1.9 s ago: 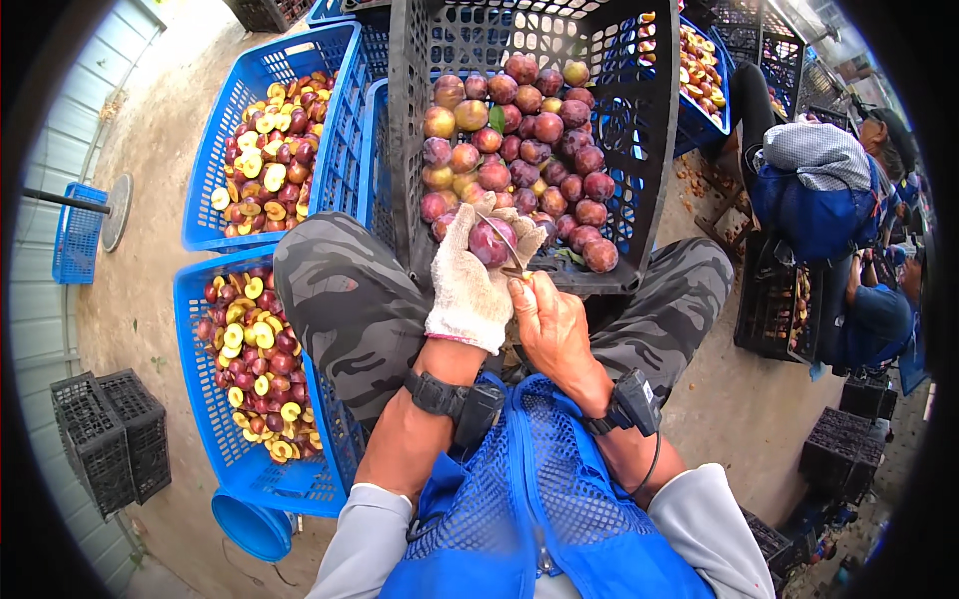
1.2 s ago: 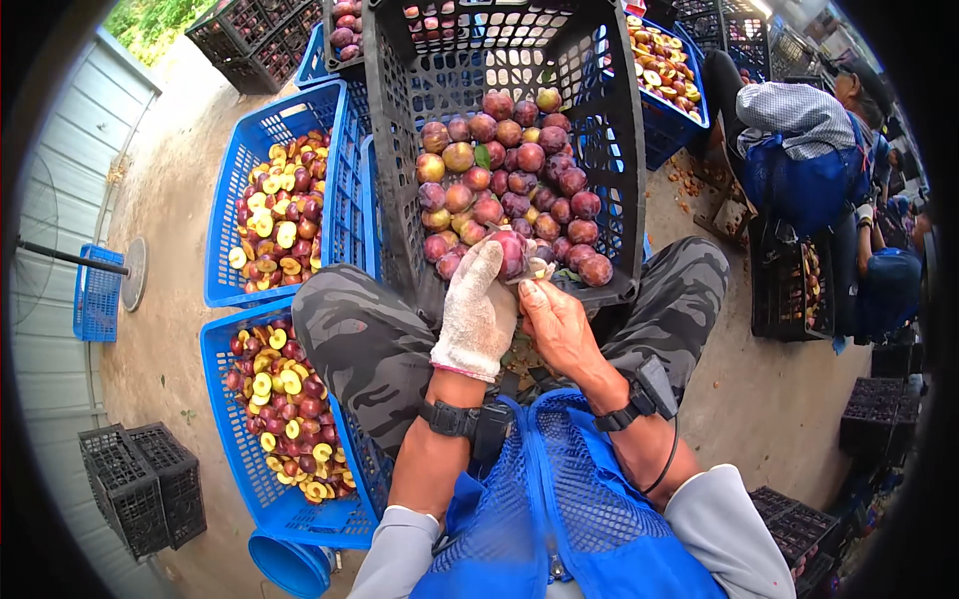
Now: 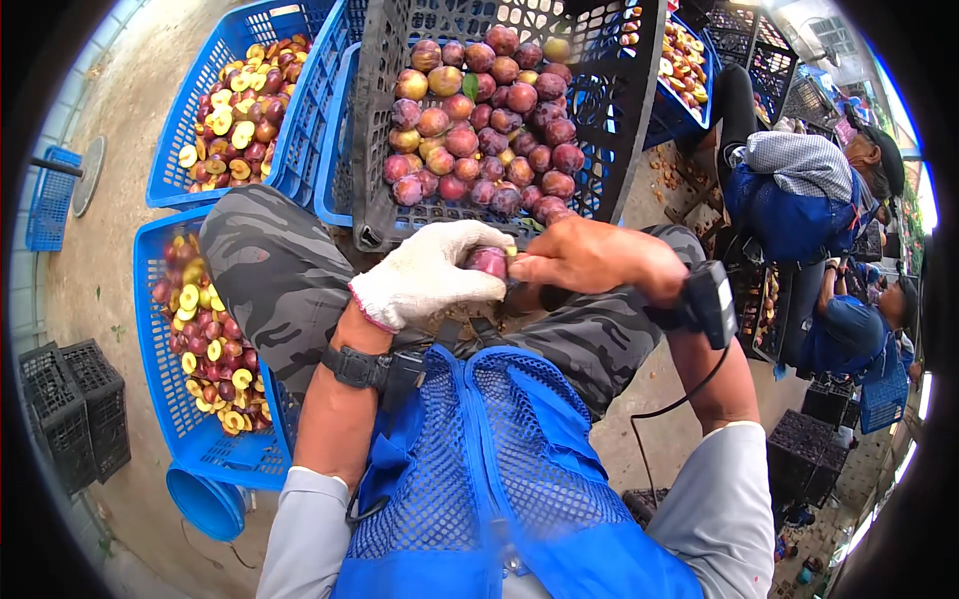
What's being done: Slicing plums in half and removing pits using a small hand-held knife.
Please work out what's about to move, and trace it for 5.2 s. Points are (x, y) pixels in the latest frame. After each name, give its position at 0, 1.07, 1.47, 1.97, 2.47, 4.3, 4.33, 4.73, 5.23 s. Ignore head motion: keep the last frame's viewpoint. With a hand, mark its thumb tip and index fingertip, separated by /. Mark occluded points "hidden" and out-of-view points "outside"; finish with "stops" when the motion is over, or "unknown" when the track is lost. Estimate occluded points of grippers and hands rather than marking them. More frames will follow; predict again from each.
small curved knife with red handle: (514, 258) (492, 183) (494, 243) (601, 168) (503, 67) (454, 195) (456, 201) (475, 229) (488, 235)
dark red plum: (487, 264) (482, 215) (502, 258) (502, 240) (145, 280) hidden hidden hidden hidden
red plum: hidden hidden hidden hidden hidden (444, 198) (444, 204) (457, 222) (449, 210)
left hand: (491, 286)/(497, 252) (455, 201)/(471, 206) (531, 274)/(527, 256) (498, 201)/(530, 241) (108, 272)/(152, 229) (421, 180)/(439, 170) (419, 180)/(439, 172) (436, 184)/(469, 191) (415, 177)/(457, 169)
right hand: (519, 256)/(540, 268) (468, 203)/(490, 214) (496, 247)/(513, 238) (569, 190)/(557, 209) (476, 77)/(494, 92) (451, 220)/(466, 228) (454, 222)/(466, 229) (470, 247)/(468, 225) (495, 256)/(496, 277)

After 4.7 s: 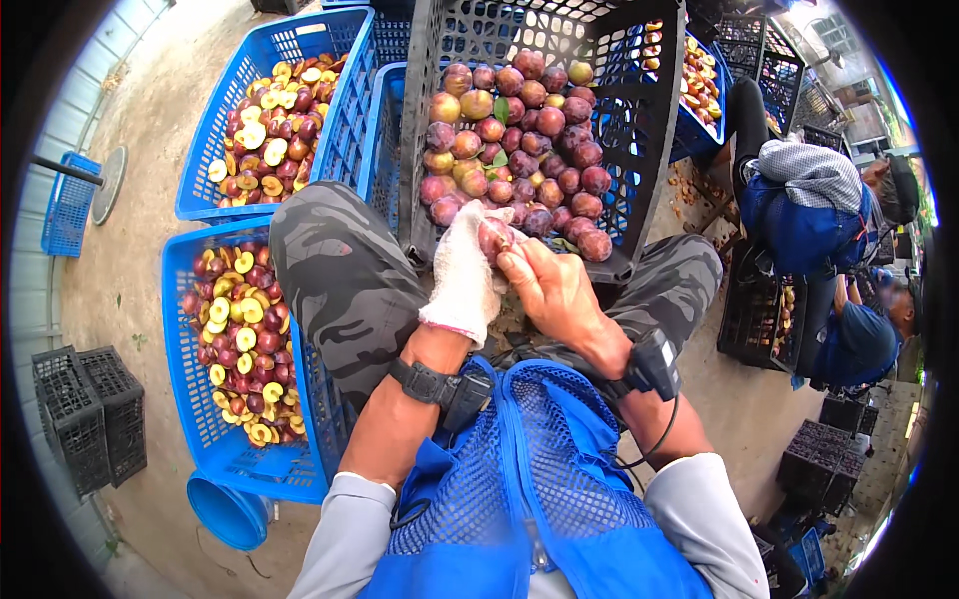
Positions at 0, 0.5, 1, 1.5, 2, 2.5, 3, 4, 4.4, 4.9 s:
small curved knife with red handle: (511, 244) (524, 250) (518, 256) (532, 246) (524, 244) (549, 270) (515, 244) (687, 182) (551, 214) (513, 256)
red plum: (493, 238) (486, 227) (498, 234) (506, 228) (506, 221) (518, 263) (508, 212) (536, 236) (539, 244) (524, 251)
left hand: (472, 202)/(503, 208) (454, 196)/(493, 188) (472, 202)/(506, 194) (493, 198)/(493, 171) (490, 210)/(512, 195) (538, 275)/(530, 216) (504, 205)/(512, 191) (524, 221)/(556, 222) (516, 207)/(547, 219) (503, 209)/(526, 216)
right hand: (507, 261)/(504, 241) (531, 269)/(531, 290) (516, 279)/(516, 283) (535, 265)/(525, 284) (528, 260)/(524, 275) (561, 270)/(584, 299) (528, 249)/(518, 286) (653, 218)/(660, 229) (538, 241)/(548, 224) (507, 243)/(517, 227)

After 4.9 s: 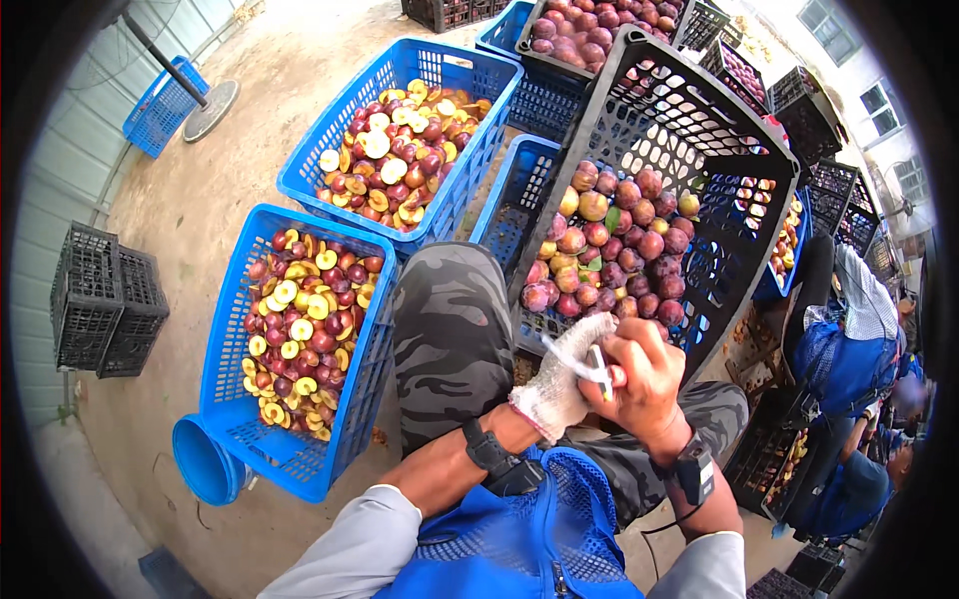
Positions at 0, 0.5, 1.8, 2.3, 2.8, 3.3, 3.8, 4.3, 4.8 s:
small curved knife with red handle: (595, 371) (655, 287) (624, 305) (599, 335) (589, 345) (598, 349) (592, 373) (579, 374) (600, 349)
red plum: (602, 367) (570, 322) hidden hidden hidden hidden hidden hidden hidden
red and yellow plum: hidden hidden (567, 319) (570, 336) (572, 346) (578, 351) (568, 340) (574, 349) (606, 332)
left hand: (595, 322)/(612, 335) (559, 286)/(583, 303) (555, 281)/(586, 295) (565, 298)/(595, 320) (571, 311)/(587, 335) (575, 315)/(604, 332) (551, 284)/(597, 330) (556, 284)/(596, 342) (598, 321)/(618, 317)
right hand: (594, 357)/(608, 349) (625, 301)/(609, 307) (598, 323)/(608, 316) (597, 355)/(604, 357) (581, 362)/(593, 368) (589, 374)/(588, 380) (599, 390)/(598, 397) (571, 387)/(574, 396) (592, 367)/(580, 372)

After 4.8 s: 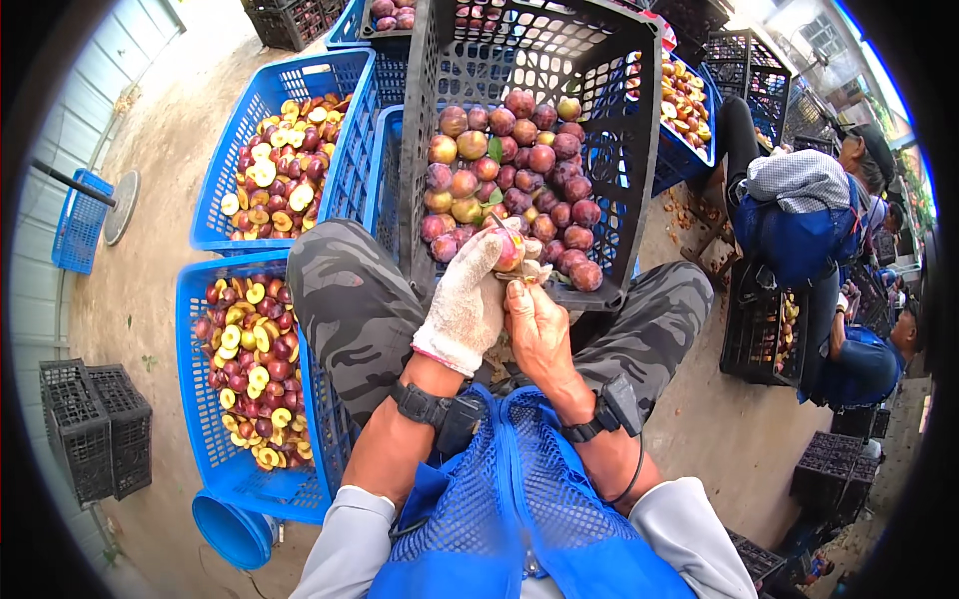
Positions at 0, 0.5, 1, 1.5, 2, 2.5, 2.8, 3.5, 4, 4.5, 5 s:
small curved knife with red handle: (515, 270) (556, 326) (549, 318) (593, 228) (527, 234) (496, 224) (474, 268) (542, 108) (466, 159) (519, 195) (522, 240)
red and yellow plum: (506, 249) (529, 331) (511, 302) (514, 310) (519, 282) (487, 262) (487, 289) (492, 271) hidden hidden hidden
purple plum: (439, 177) (439, 177) (439, 177) (439, 177) (439, 177) (439, 177) (439, 177) (439, 177) (460, 213) (483, 253) (485, 265)
plum half: hidden hidden hidden hidden hidden hidden hidden (511, 179) (407, 98) hidden hidden
left hand: (492, 240)/(514, 230) (537, 348)/(546, 310) (522, 313)/(526, 287) (526, 321)/(527, 290) (496, 246)/(523, 254) (472, 249)/(485, 253) (503, 291)/(500, 278) (477, 232)/(522, 251) (183, 344)/(189, 327) (448, 222)/(496, 222) (460, 228)/(488, 228)
right hand: (513, 289)/(507, 300) (561, 326)/(584, 351) (546, 328)/(551, 350) (591, 259)/(611, 280) (519, 273)/(542, 277) (485, 248)/(496, 261) (479, 272)/(488, 266) (502, 134)/(496, 157) (442, 185)/(458, 177) (494, 234)/(496, 225) (511, 261)/(524, 270)

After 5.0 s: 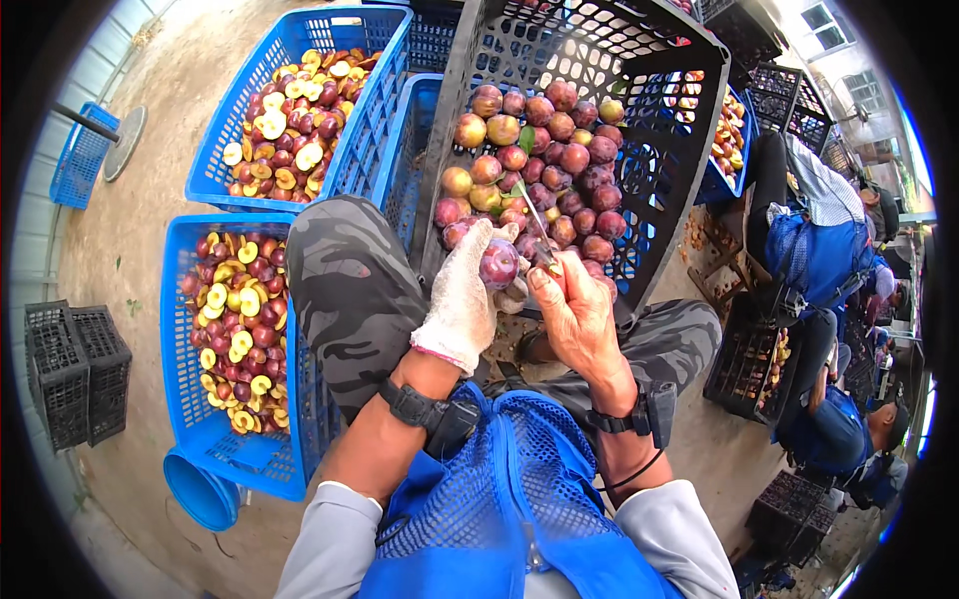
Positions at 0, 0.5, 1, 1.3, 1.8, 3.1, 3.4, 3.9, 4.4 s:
small curved knife with red handle: (548, 253) (534, 264) (538, 270) (539, 264) (512, 253) (526, 274) (520, 279) (577, 259) (525, 309)
purple plum: (499, 264) (512, 269) (523, 260) (526, 257) (493, 259) (496, 276) (492, 279) (486, 267) (491, 277)
left hand: (482, 225)/(512, 230) (492, 228)/(517, 231) (506, 240)/(520, 252) (505, 238)/(514, 245) (480, 219)/(502, 227) (485, 239)/(522, 256) (492, 238)/(522, 257) (487, 223)/(545, 248) (487, 240)/(529, 264)
right hand: (533, 275)/(543, 285) (523, 286)/(527, 296) (519, 285)/(522, 291) (521, 277)/(518, 288) (516, 266)/(514, 296) (520, 295)/(531, 304) (525, 295)/(531, 303) (572, 283)/(577, 296) (521, 333)/(535, 338)

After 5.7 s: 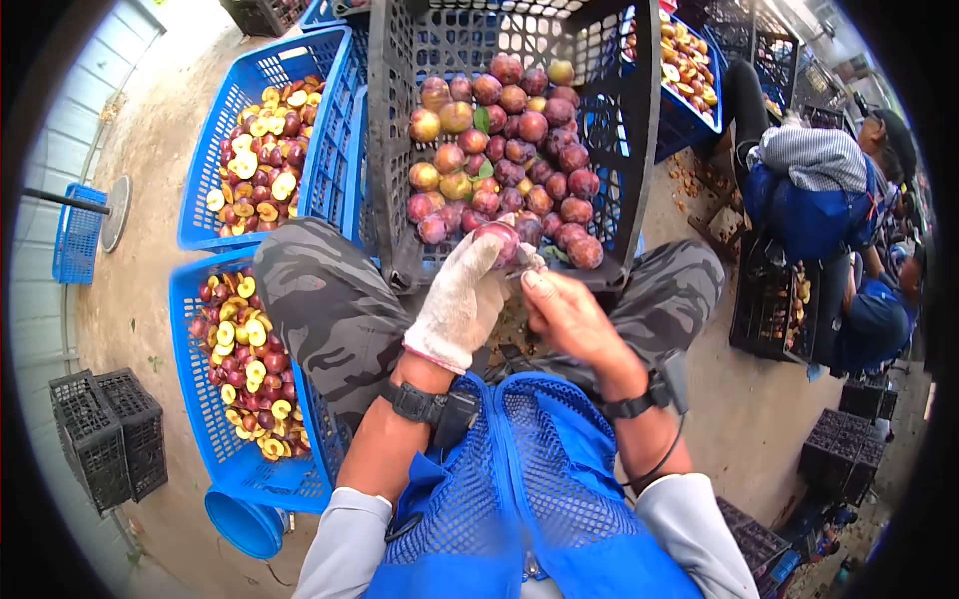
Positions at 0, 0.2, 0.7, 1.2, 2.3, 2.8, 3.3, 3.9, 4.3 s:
small curved knife with red handle: (529, 261) (507, 261) (537, 315) (549, 308) (523, 184) (471, 266) outside (443, 91) (493, 147)
purple plum: (496, 244) (483, 242) (511, 323) (527, 292) (482, 219) (478, 261) (321, 222) hidden hidden
reddish amber plum: (435, 93) (435, 93) (435, 93) (435, 93) (435, 93) (435, 93) (435, 93) (446, 148) (456, 192)
left hand: (491, 244)/(512, 234) (480, 242)/(493, 226) (520, 350)/(523, 302) (535, 311)/(532, 273) (471, 203)/(487, 205) (490, 229)/(504, 219) (282, 204)/(341, 190) (341, 278)/(362, 258) (401, 196)/(448, 176)
right hand: (528, 284)/(534, 314) (508, 277)/(508, 306) (545, 328)/(565, 328) (554, 316)/(565, 332) (479, 205)/(489, 211) (469, 252)/(475, 234) (400, 9)/(406, 30) (435, 108)/(447, 86) (444, 202)/(462, 164)

